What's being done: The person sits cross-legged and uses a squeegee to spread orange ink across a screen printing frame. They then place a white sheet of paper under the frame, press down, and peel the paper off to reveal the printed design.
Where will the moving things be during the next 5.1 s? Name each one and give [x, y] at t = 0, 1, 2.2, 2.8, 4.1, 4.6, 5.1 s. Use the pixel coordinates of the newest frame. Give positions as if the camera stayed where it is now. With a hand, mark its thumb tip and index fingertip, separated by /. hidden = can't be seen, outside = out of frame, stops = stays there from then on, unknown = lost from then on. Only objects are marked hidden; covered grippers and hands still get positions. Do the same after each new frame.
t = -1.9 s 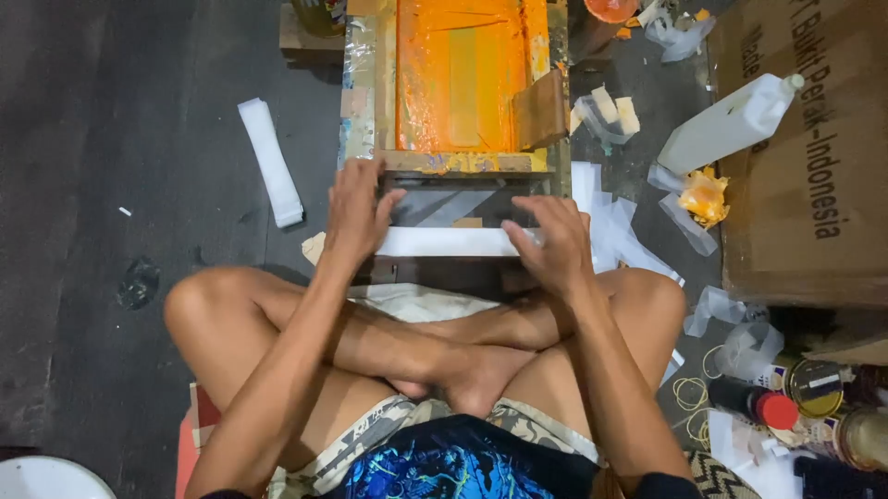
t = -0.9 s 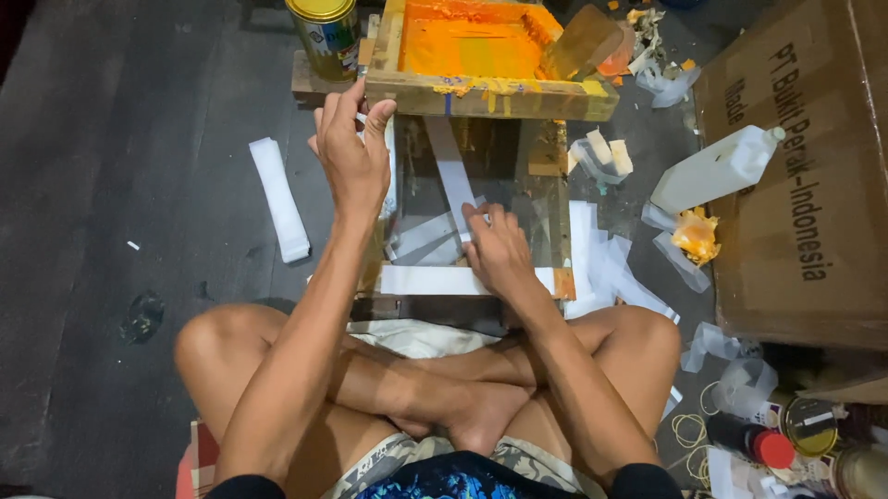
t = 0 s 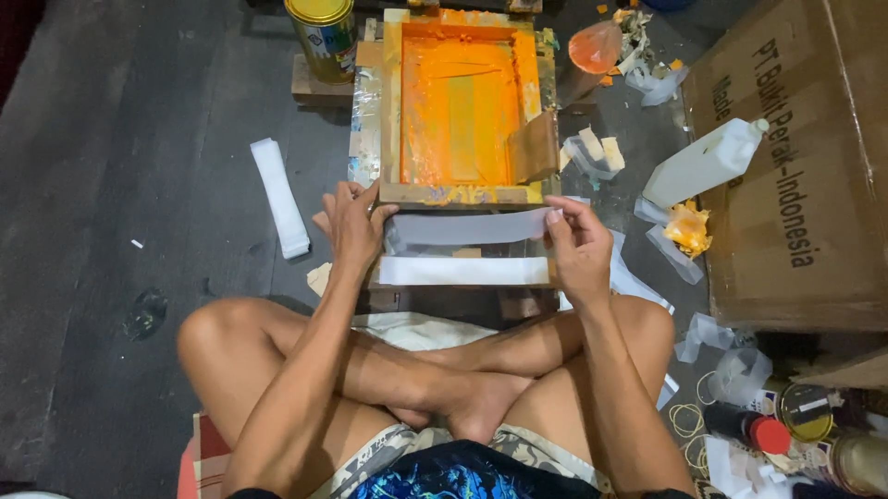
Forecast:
translucent white strip: [469, 229] [247, 159] [287, 192] hidden hidden hidden hidden
thin stack of white strips: [280, 198] [280, 198] [280, 198] [273, 189] [279, 191] [266, 185] [233, 173]
left hand: [394, 207]/[382, 181] [259, 163]/[271, 172] [277, 184]/[271, 183] [274, 182]/[269, 181] [284, 189]/[271, 195] [268, 171]/[274, 190] [168, 118]/[212, 120]
right hand: [553, 214]/[548, 197] [287, 225]/[300, 202] [303, 217]/[315, 214] [294, 206]/[293, 201] [291, 217]/[291, 213] [307, 227]/[299, 201] [255, 211]/[254, 200]

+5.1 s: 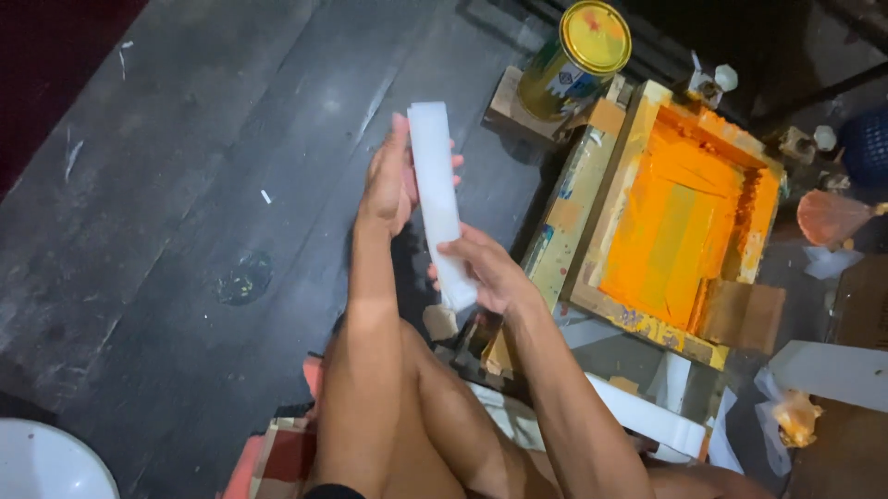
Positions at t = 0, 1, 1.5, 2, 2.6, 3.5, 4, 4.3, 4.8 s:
thin stack of white strips: [440, 205] [415, 225] [432, 202] [428, 219] [422, 223] [430, 227] stops
left hand: [403, 115]/[426, 124] [341, 120]/[369, 134] [396, 134]/[389, 152] [420, 194]/[412, 198] [411, 197]/[393, 192] [451, 268]/[450, 258] [543, 359]/[538, 343] [570, 376]/[567, 358] [571, 404]/[584, 359]
right hand: [438, 250]/[429, 228] [442, 282]/[437, 265] [439, 221]/[435, 222] [425, 247]/[429, 245] [451, 247]/[449, 229] [691, 425]/[693, 397] [704, 446]/[704, 414] [708, 455]/[709, 425] [685, 448]/[713, 424]

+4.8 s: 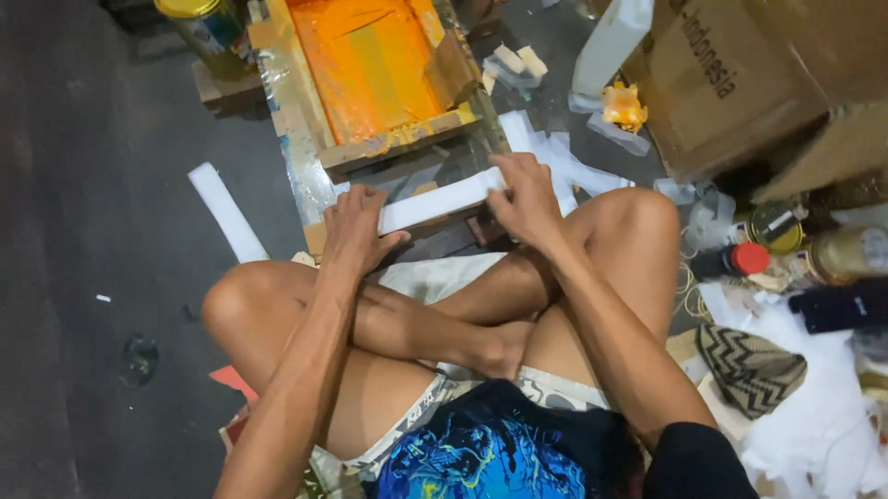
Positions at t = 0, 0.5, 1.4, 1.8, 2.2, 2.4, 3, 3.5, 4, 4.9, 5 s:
translucent white strip: hidden hidden hidden hidden hidden hidden [433, 192] [432, 183] [416, 181] stops
thick stack of white strips: [441, 201] [439, 203] [431, 194] [436, 189] [441, 186] [442, 186] [451, 177] [439, 171] [409, 170] stops
left hand: [403, 236]/[385, 200] [399, 238]/[390, 207] [394, 225]/[385, 208] [388, 222]/[379, 208] [387, 218]/[374, 208] [389, 219]/[376, 207] [387, 211]/[376, 206] [385, 203]/[377, 201] [347, 183]/[347, 180] stops
right hand: [490, 192]/[490, 159] [477, 190]/[476, 164] [477, 185]/[478, 162] [477, 185]/[481, 162] [560, 136]/[553, 122] [609, 119]/[590, 111] [578, 127]/[548, 128] [484, 160]/[483, 139] [492, 157]/[477, 156] [488, 172]/[473, 160] [489, 171]/[474, 160]

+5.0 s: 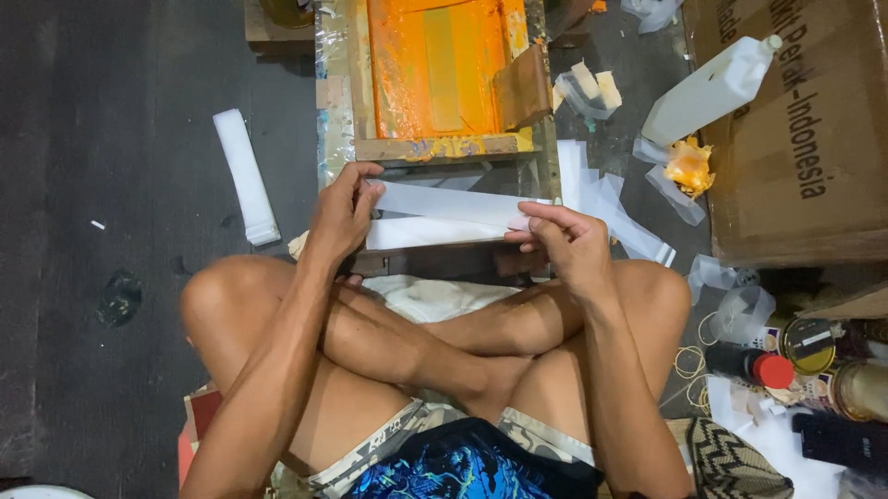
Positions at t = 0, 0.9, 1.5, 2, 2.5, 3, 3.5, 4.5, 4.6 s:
wooden screen printing frame with orange ink: [438, 61] [438, 61] [438, 61] [438, 61] [438, 61] [438, 61] [438, 61] [440, 12] [440, 2]
translucent white strip: [452, 204] [456, 187] [448, 202] [443, 195] [500, 244] [466, 228] [468, 198] [460, 159] [452, 138]
left hand: [377, 185]/[379, 174] [366, 200]/[383, 177] [360, 180]/[371, 173] [364, 183]/[355, 154] [485, 246]/[495, 257] [398, 211]/[408, 204] [387, 204]/[397, 181] [358, 110]/[342, 89] [349, 79]/[336, 58]
right hand: [532, 221]/[519, 202] [537, 206]/[537, 191] [517, 219]/[517, 193] [531, 209]/[528, 192] [548, 241]/[535, 227] [558, 232]/[551, 215] [557, 217]/[548, 212] [516, 213]/[500, 203] [495, 210]/[476, 196]

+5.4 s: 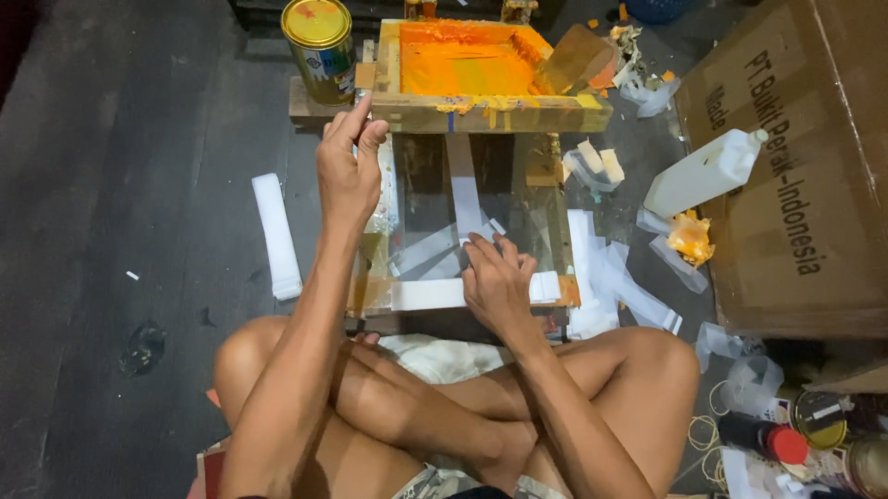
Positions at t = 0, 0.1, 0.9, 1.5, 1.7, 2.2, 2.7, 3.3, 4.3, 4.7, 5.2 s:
wooden screen printing frame with orange ink: [469, 72] [468, 71] [469, 71] [468, 70] [468, 70] [470, 69] [469, 69] [470, 93] [466, 148] stops
translucent white strip: [462, 173] [462, 173] [462, 167] [463, 163] [463, 164] [464, 163] [464, 163] [469, 192] hidden hidden hidden
thick stack of white strips: [461, 292] [461, 292] [461, 292] [461, 292] [461, 292] [461, 292] [461, 292] [461, 292] [474, 297] [479, 300] [482, 295]
left hand: [379, 124]/[370, 98] [379, 117]/[368, 92] [382, 114]/[371, 97] [383, 112]/[372, 95] [383, 113]/[371, 96] [381, 109]/[373, 94] [381, 113]/[372, 94] [391, 163]/[377, 148] [447, 322]/[450, 276] [433, 316]/[438, 279] [426, 299]/[438, 288]
right hand: [470, 268]/[464, 249] [468, 264]/[464, 241] [469, 259]/[464, 238] [472, 264]/[465, 234] [470, 264]/[465, 235] [469, 266]/[464, 235] [471, 267]/[466, 235] [495, 280]/[487, 250] [502, 320]/[495, 278] [511, 314]/[503, 281] [518, 303]/[513, 286]

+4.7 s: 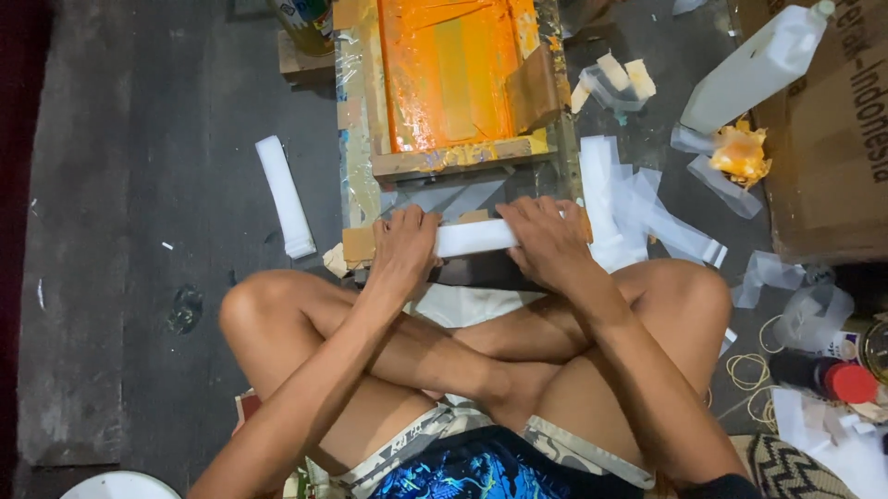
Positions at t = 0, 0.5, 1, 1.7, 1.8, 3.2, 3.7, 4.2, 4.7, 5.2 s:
wooden screen printing frame with orange ink: [452, 75] [452, 75] [452, 75] [452, 75] [452, 75] [452, 75] [452, 75] [452, 75] [445, 57] [441, 51]
wooden squeegee: [533, 91] [533, 91] [533, 91] [533, 91] [533, 91] [533, 91] [533, 91] [533, 91] [522, 83] [446, 33]
thick stack of white strips: [475, 237] [474, 231] [461, 222] [468, 234] stops
left hand: [434, 258]/[435, 220] [422, 241]/[433, 229] [427, 245]/[416, 204] [414, 232]/[417, 217] [446, 259]/[438, 217] [312, 264]/[300, 272] [376, 253]/[363, 250] [416, 171]/[385, 132] [391, 85]/[370, 91] [382, 81]/[370, 88]
right hand: [513, 250]/[501, 216] [519, 238]/[511, 219] [516, 231]/[507, 211] [522, 229]/[520, 205] [513, 247]/[504, 208] [351, 315]/[337, 301] [405, 251]/[389, 237] [529, 160]/[535, 158] [509, 102]/[533, 106] [456, 45]/[440, 31]

